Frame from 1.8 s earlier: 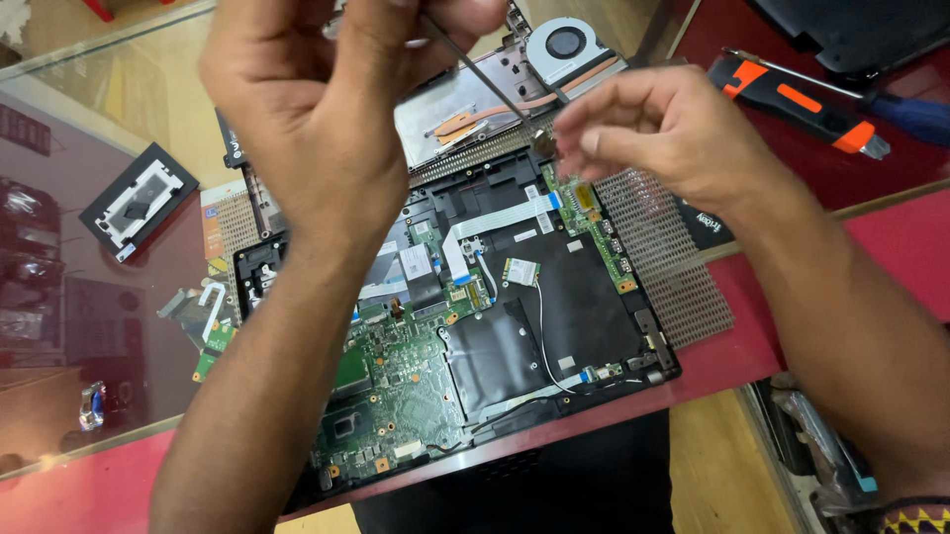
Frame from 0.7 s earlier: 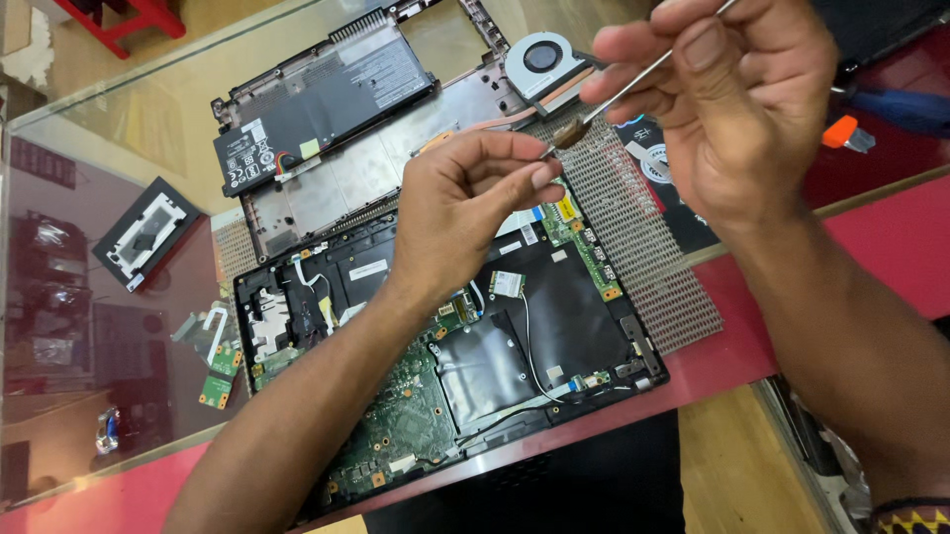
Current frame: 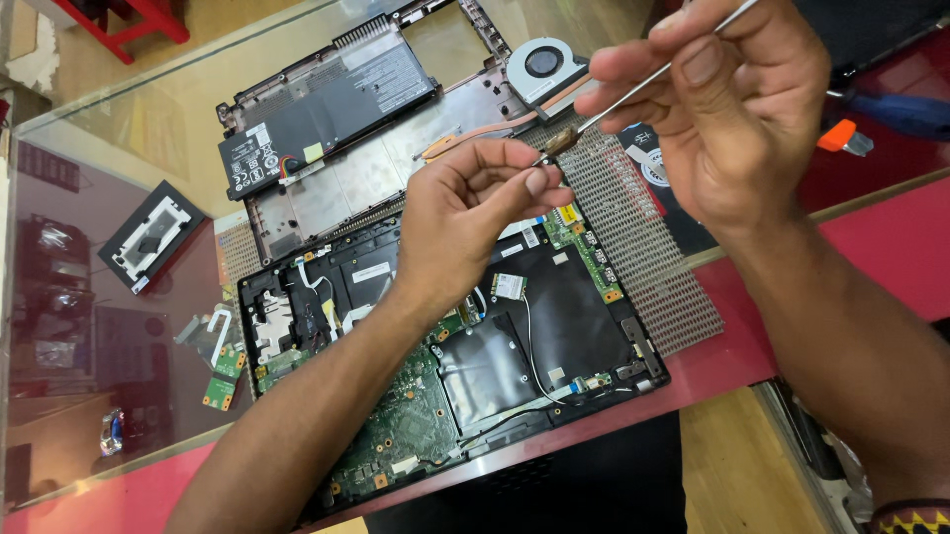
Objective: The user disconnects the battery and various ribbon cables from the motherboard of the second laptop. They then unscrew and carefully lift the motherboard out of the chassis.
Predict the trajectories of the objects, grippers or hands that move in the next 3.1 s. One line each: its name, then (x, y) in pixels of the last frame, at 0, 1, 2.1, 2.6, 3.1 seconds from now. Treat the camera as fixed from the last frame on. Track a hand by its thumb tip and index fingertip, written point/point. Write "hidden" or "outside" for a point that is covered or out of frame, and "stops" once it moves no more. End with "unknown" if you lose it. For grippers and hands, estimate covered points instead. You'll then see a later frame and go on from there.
long screwdriver with black handle and blue cap: (704, 36) (734, 100) (585, 131) (585, 136) (579, 138)
left hand: (543, 180)/(542, 163) (523, 182)/(527, 174) (584, 65)/(571, 55) (609, 82)/(581, 87) (596, 95)/(567, 84)
right hand: (690, 44)/(665, 36) (609, 128)/(608, 121) (550, 141)/(587, 144) (549, 155)/(595, 152) (545, 163)/(593, 163)

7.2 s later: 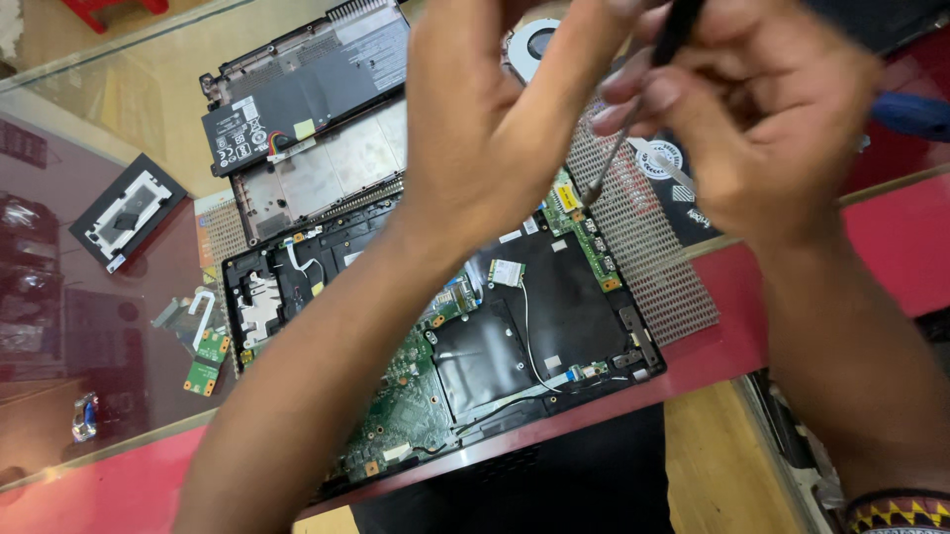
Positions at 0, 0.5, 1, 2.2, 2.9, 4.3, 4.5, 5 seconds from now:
long screwdriver with black handle and blue cap: (656, 71) (697, 63) (683, 76) (704, 99) (833, 89) (840, 136) (839, 164) (839, 152)
left hand: outside/(584, 8) (568, 244)/(568, 207) (569, 252)/(563, 228) (526, 221)/(581, 178) (608, 269)/(605, 235) (593, 259)/(592, 250) (601, 264)/(602, 255) (589, 257)/(589, 242)
right hand: (639, 84)/(648, 53) (717, 18)/(684, 62) (701, 39)/(676, 68) (721, 59)/(691, 87) (882, 52)/(851, 65) (827, 130)/(820, 137) (849, 147)/(863, 114) (860, 128)/(830, 134)

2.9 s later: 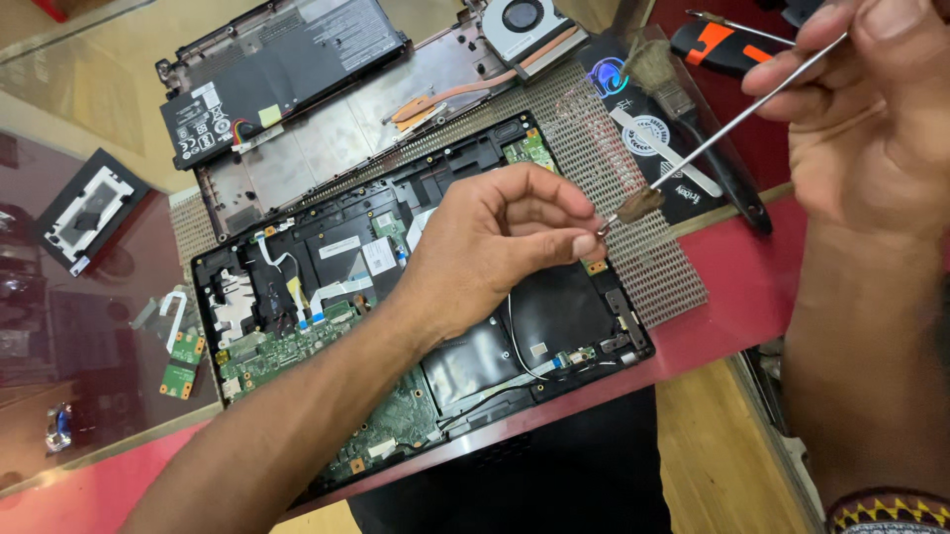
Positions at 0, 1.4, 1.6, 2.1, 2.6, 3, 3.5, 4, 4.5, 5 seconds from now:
long screwdriver with black handle and blue cap: (825, 52) (834, 102) (833, 133) (833, 120) (732, 135) (742, 119) (720, 100) (722, 100) (693, 121) (735, 96)
left hand: (593, 253)/(589, 218) (577, 243)/(576, 234) (586, 248)/(587, 238) (573, 241)/(573, 226) (603, 111)/(615, 78) (695, 95)/(676, 67) (731, 107)/(688, 63) (726, 118)/(687, 69) (753, 107)/(714, 64) (735, 114)/(698, 70)
right hand: (878, 9)/(844, 25) (820, 95)/(813, 104) (844, 113)/(857, 77) (855, 93)/(823, 100) (704, 113)/(750, 88) (692, 137)/(770, 103) (662, 149)/(714, 123) (669, 155)/(723, 140) (679, 147)/(724, 194) (685, 123)/(691, 126)

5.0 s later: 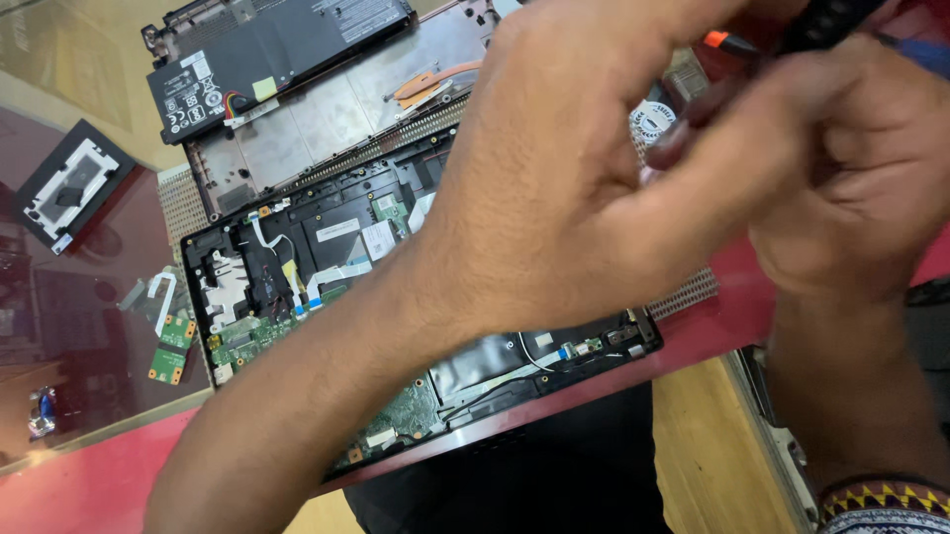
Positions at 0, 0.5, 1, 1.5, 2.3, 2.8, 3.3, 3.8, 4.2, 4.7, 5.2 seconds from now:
long screwdriver with black handle and blue cap: (772, 71) (747, 135) (774, 104) (760, 87) (764, 117) (856, 127) (796, 160) (760, 161) (765, 161) outside (740, 12)
left hand: (787, 85)/(741, 36) (863, 101)/(809, 42) (887, 74)/(826, 15) (924, 61)/outside (911, 83)/outside (542, 261)/(528, 236) (544, 255)/(545, 246) (506, 247)/(536, 236) (535, 269)/(535, 238) (502, 228)/(524, 189) (552, 258)/(552, 196)
right hand: (709, 103)/(714, 107) (674, 126)/(748, 145) (679, 120)/(707, 118) (679, 93)/(745, 81) (707, 111)/(718, 128) (941, 88)/(929, 55) (863, 126)/(857, 104) (800, 125)/(807, 107) (810, 125)/(813, 109) outside outside

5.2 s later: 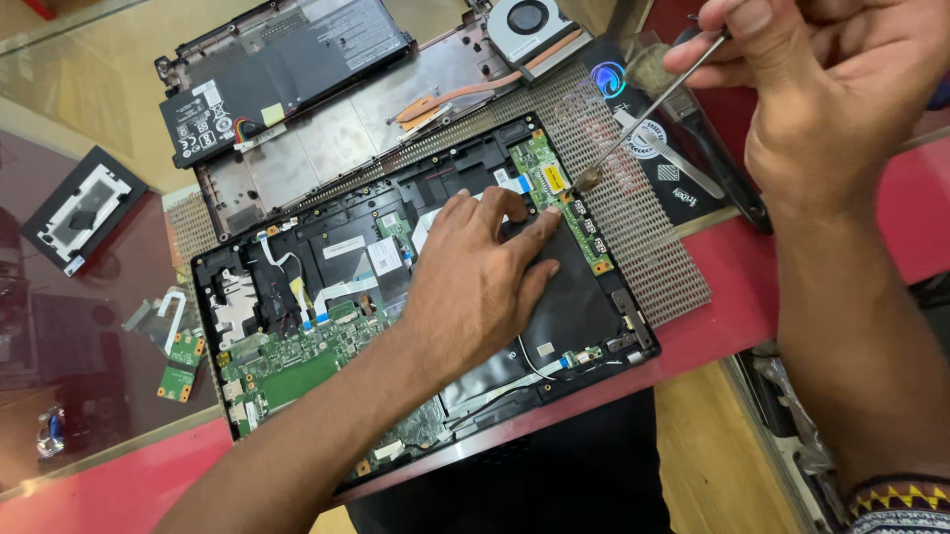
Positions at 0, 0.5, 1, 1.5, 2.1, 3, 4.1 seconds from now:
long screwdriver with black handle and blue cap: (723, 40) (716, 43) (711, 45) (721, 48) (705, 56) (705, 53) (718, 47)
left hand: (556, 269)/(554, 211) (554, 273)/(554, 212) (577, 266)/(569, 194) (584, 262)/(564, 197) (576, 259)/(562, 199) (577, 254)/(561, 206) (567, 253)/(564, 193)
right hand: outside/(729, 5) outside/(725, 12) outside/(710, 15) outside/(730, 8) outside/(703, 33) outside/(706, 24) outside/(713, 21)

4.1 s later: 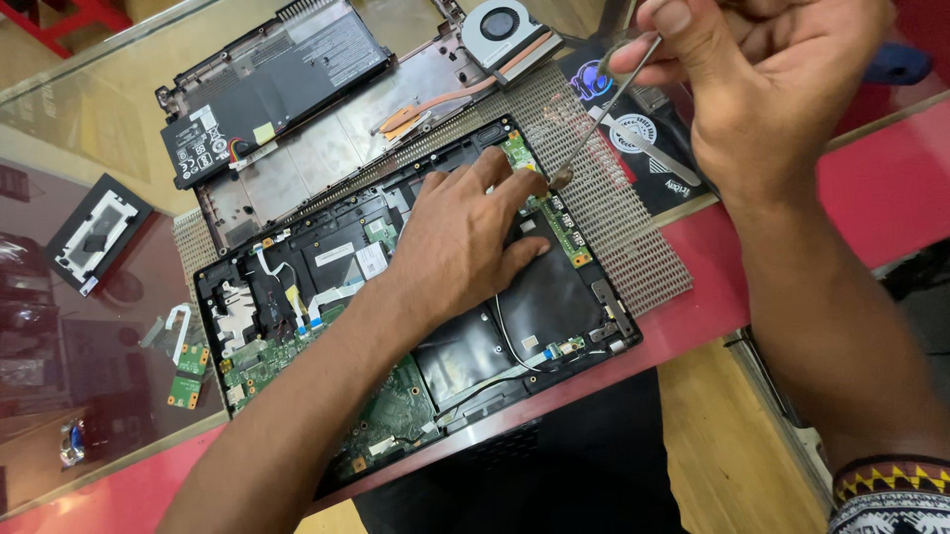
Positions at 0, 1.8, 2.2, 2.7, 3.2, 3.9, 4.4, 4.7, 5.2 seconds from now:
long screwdriver with black handle and blue cap: (658, 42) (539, 76) (542, 64) outside outside (623, 120) (612, 133) (608, 137) (603, 137)
right hand: outside/(652, 17) (528, 78)/(541, 24) (539, 81)/(536, 55) outside outside (611, 107)/(612, 84) (605, 124)/(615, 89) (594, 123)/(603, 87) (588, 82)/(604, 65)

